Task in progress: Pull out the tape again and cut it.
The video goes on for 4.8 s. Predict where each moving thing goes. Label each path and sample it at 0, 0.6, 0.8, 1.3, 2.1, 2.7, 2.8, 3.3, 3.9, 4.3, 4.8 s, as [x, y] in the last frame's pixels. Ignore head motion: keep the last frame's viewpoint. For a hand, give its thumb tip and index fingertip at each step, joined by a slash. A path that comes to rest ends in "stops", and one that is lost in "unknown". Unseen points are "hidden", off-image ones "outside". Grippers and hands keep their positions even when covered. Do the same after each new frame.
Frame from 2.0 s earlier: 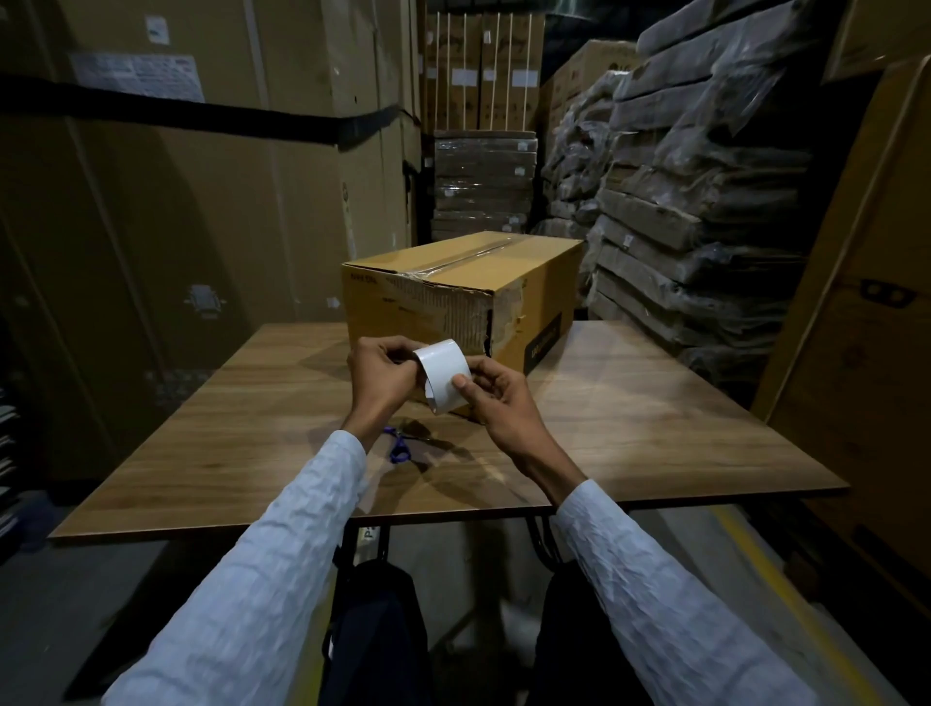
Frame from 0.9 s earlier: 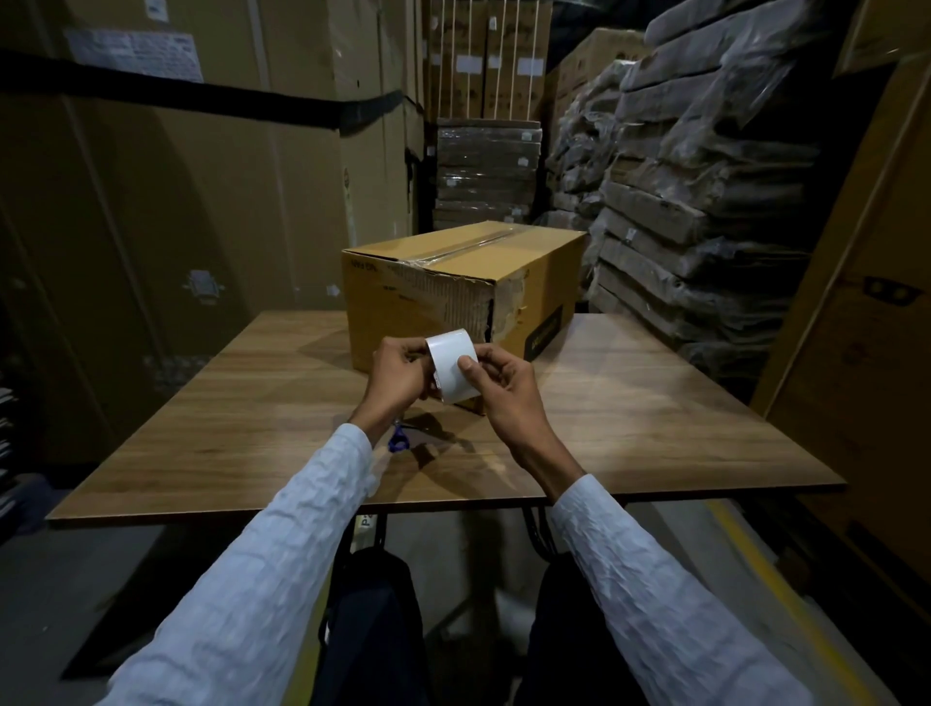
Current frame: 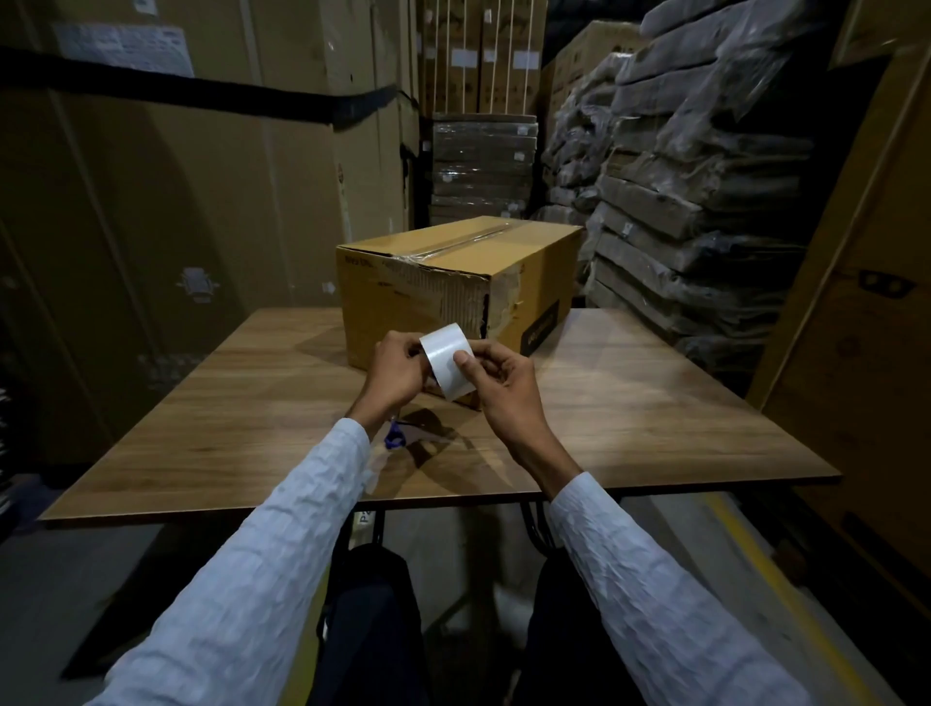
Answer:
roll of clear tape: [448, 361] [446, 362] [449, 364] [447, 363] [458, 375] [441, 366] [442, 368] [461, 380] [445, 369] [443, 363] [456, 374]
left hand: [436, 354]/[444, 353] [434, 355]/[441, 360] [434, 353]/[440, 348] [438, 351]/[437, 361] [443, 366]/[447, 359] [437, 361]/[435, 358] [437, 362]/[435, 356] [441, 371]/[446, 367] [434, 364]/[435, 362] [442, 358]/[441, 362] [432, 369]/[435, 377]
right hand: [462, 356]/[457, 349] [462, 357]/[458, 346] [464, 355]/[459, 347] [463, 358]/[453, 355] [478, 378]/[470, 372] [458, 365]/[447, 377] [460, 375]/[448, 377] [474, 380]/[462, 370] [472, 387]/[463, 353] [473, 377]/[471, 349] [486, 365]/[478, 363]

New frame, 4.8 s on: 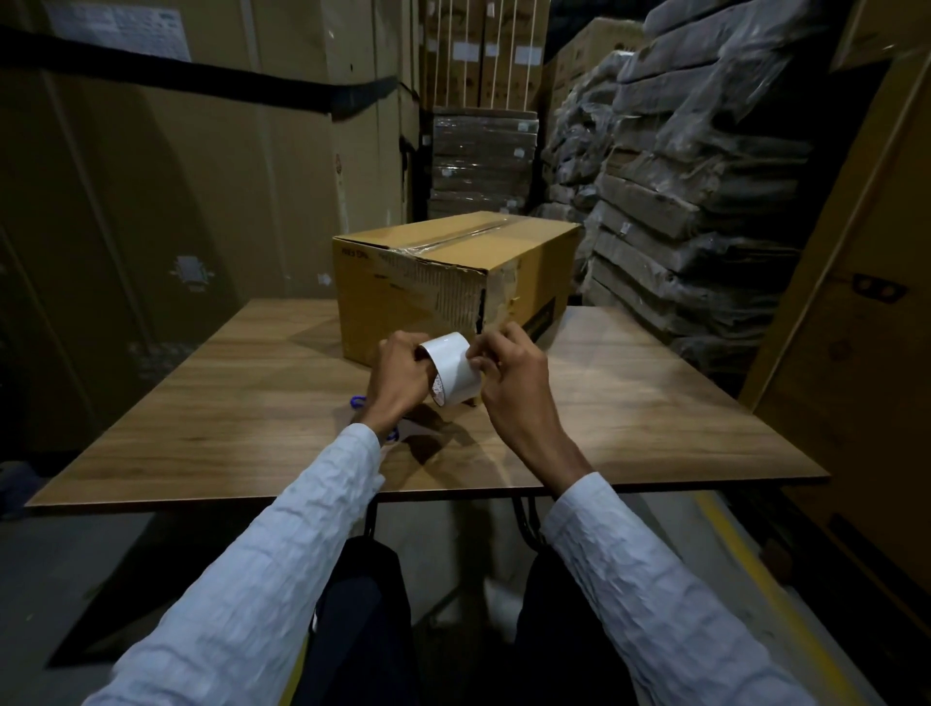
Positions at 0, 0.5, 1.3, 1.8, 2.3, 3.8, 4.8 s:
roll of clear tape: [451, 368] [450, 370] [454, 366] [456, 377] [458, 378] [465, 383] [469, 382]
left hand: [427, 363]/[430, 371] [440, 365]/[446, 365] [431, 359]/[444, 360] [434, 369]/[444, 369] [445, 366]/[452, 364] [458, 374]/[454, 384] [478, 380]/[481, 371]
right hand: [481, 359]/[473, 357] [475, 391]/[477, 358] [474, 357]/[475, 341] [480, 369]/[478, 357] [475, 378]/[480, 367] [487, 354]/[484, 348] [474, 339]/[477, 338]

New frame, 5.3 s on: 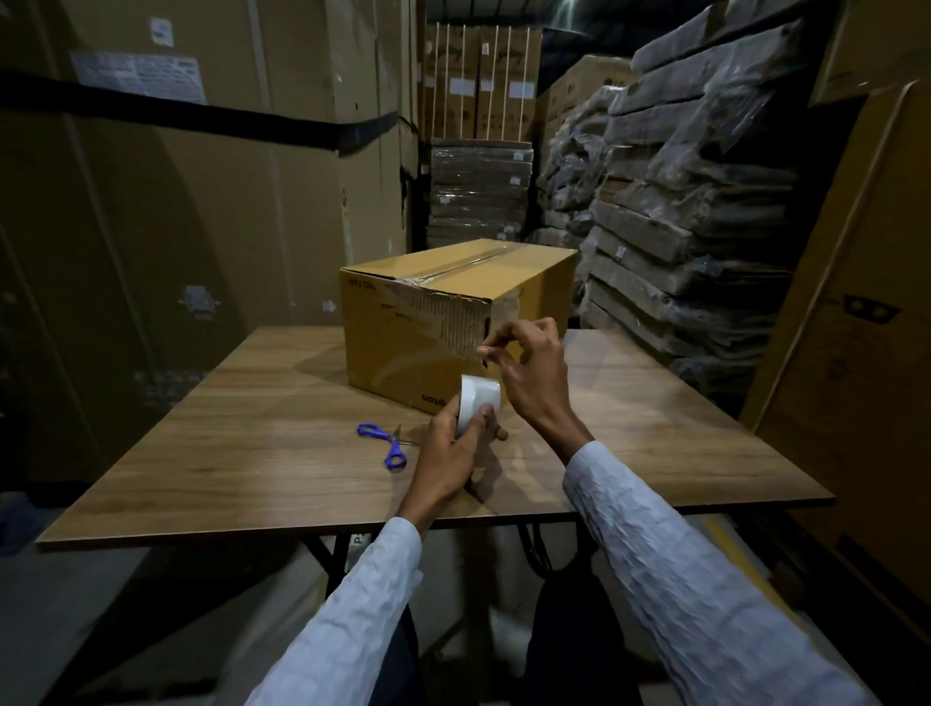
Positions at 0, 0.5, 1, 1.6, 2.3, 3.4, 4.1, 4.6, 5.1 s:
roll of clear tape: [479, 406] [472, 412] [470, 424] stops
blue-handled scissors: [390, 441] [390, 441] [390, 441] [390, 441] [390, 441] [392, 449] [393, 437] [389, 435] [408, 394]
left hand: [486, 404]/[491, 401] [475, 404]/[480, 401] [472, 403]/[478, 410] [475, 403]/[479, 407] [475, 410]/[475, 405] [400, 444]/[385, 430] [381, 447]/[368, 435] [375, 439]/[368, 437] [415, 408]/[400, 411]
right hand: [481, 350]/[488, 347] [478, 332]/[486, 332] [479, 321]/[487, 319] [480, 318]/[490, 316] [476, 313]/[486, 309] [479, 307]/[481, 307] stops

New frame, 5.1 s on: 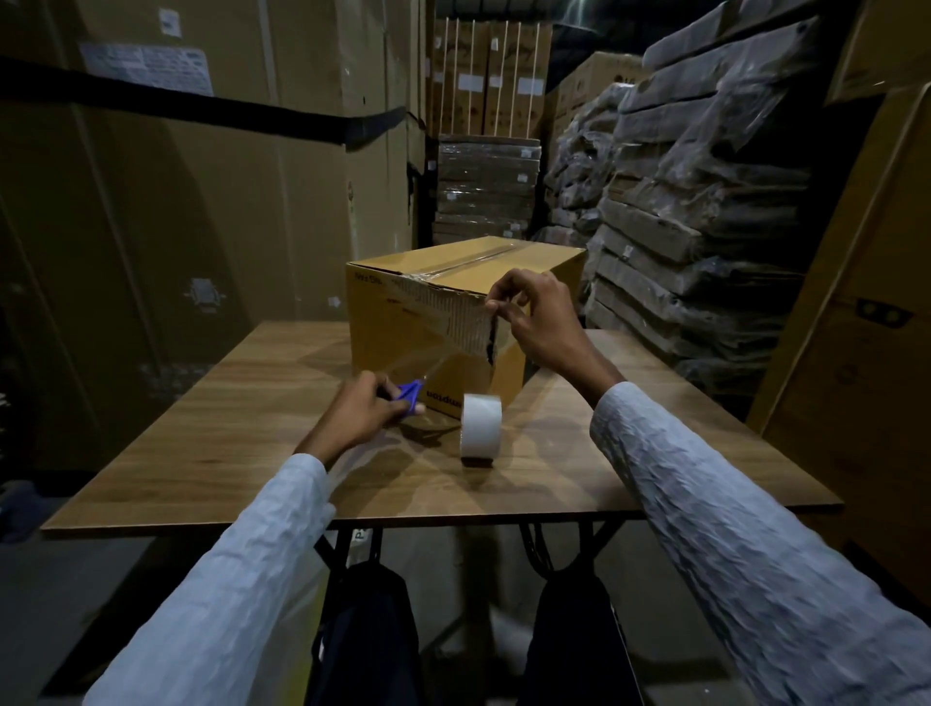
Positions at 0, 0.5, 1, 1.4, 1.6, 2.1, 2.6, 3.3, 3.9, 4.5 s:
blue-handled scissors: [413, 392] [421, 387] [428, 388] [437, 381] [443, 383] [452, 381] [454, 382] [454, 383] [448, 371] [417, 383]
strip of clear tape: [486, 349] [486, 349] [487, 350] [487, 349] [486, 350] [488, 349] [488, 350] [487, 346] [498, 336] [507, 334]
left hand: [419, 406]/[404, 408] [428, 404]/[413, 400] [416, 409]/[420, 386] [420, 395]/[413, 374] [428, 396]/[421, 375] [438, 389]/[428, 371] [441, 386]/[427, 376] [437, 380]/[429, 372] [425, 394]/[426, 378] [403, 406]/[405, 409]
right hand: [492, 303]/[491, 301] [490, 303]/[488, 300] [491, 301]/[489, 301] [491, 302]/[489, 302] [490, 303]/[488, 303] [490, 302]/[488, 300] [492, 305]/[490, 304] [492, 304]/[490, 301] [500, 300]/[500, 302] [512, 296]/[510, 295]

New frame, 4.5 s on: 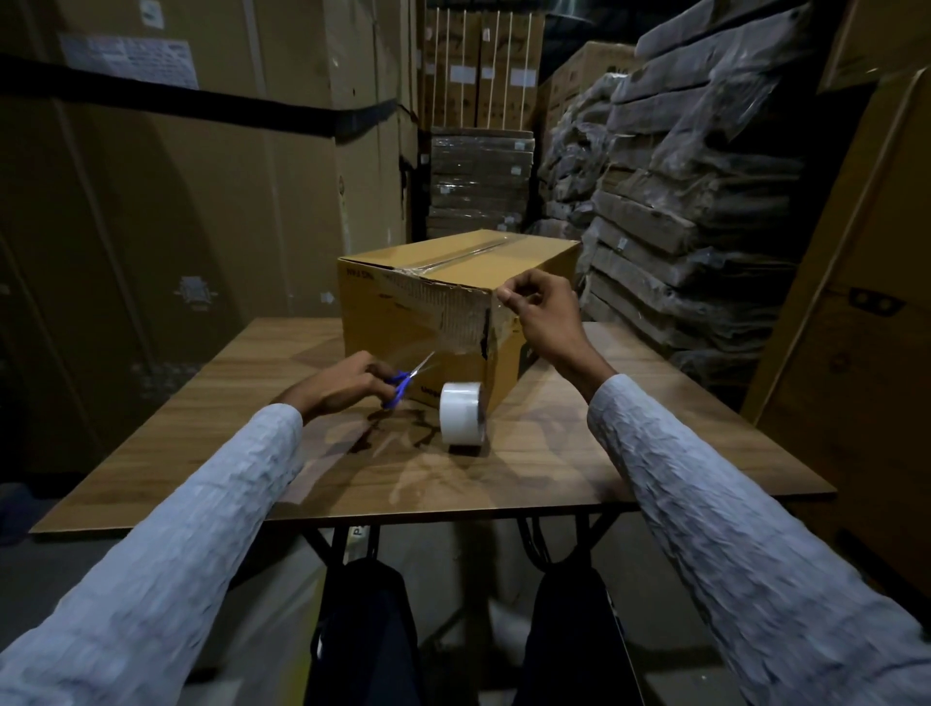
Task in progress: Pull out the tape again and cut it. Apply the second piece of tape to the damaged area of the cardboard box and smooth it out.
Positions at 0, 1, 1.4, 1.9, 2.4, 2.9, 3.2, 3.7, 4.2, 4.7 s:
roll of clear tape: [463, 415] [464, 424] [446, 446] [429, 456] stops
blue-handled scissors: [407, 378] [403, 405] stops
strip of clear tape: [500, 328] [538, 306] [539, 287] [498, 307] [487, 314] [487, 330] [486, 332] [489, 346] [487, 343] [482, 339]
left hand: [397, 402]/[399, 405] [474, 413]/[471, 417] [457, 466]/[458, 456] [421, 305]/[465, 313] [454, 315]/[458, 316] [457, 339]/[452, 322] [453, 330]/[451, 318] stops
right hand: [505, 289]/[503, 289] [541, 267]/[535, 271] [541, 252]/[535, 260] [504, 261]/[499, 267] [514, 297]/[508, 299] [518, 325]/[518, 322] [517, 333]/[520, 330] [518, 347]/[523, 343] [512, 345]/[519, 342] [506, 338]/[512, 336]

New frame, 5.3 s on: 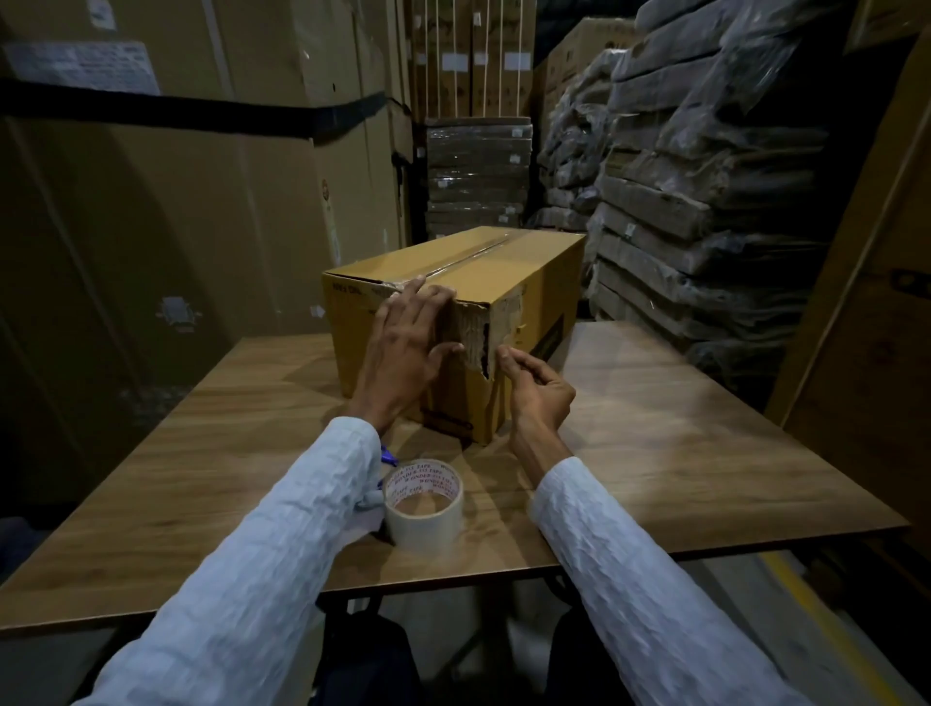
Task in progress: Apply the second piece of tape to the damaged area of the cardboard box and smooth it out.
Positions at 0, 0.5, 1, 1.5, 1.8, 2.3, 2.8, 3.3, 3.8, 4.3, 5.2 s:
left hand: [459, 343]/[447, 290] [478, 358]/[452, 303] [479, 362]/[451, 306] [467, 355]/[451, 302] [480, 359]/[452, 304] [489, 347]/[454, 305] [479, 318]/[451, 307] [472, 353]/[450, 304] [467, 323]/[463, 294] stops
right hand: [500, 353]/[511, 354] [486, 353]/[508, 287] [497, 360]/[507, 288] [497, 353]/[507, 288] [486, 354]/[505, 287] [488, 352]/[505, 288] [497, 318]/[508, 285] [497, 356]/[515, 282] [450, 390]/[502, 349] [493, 338]/[504, 310] [456, 365]/[497, 318]

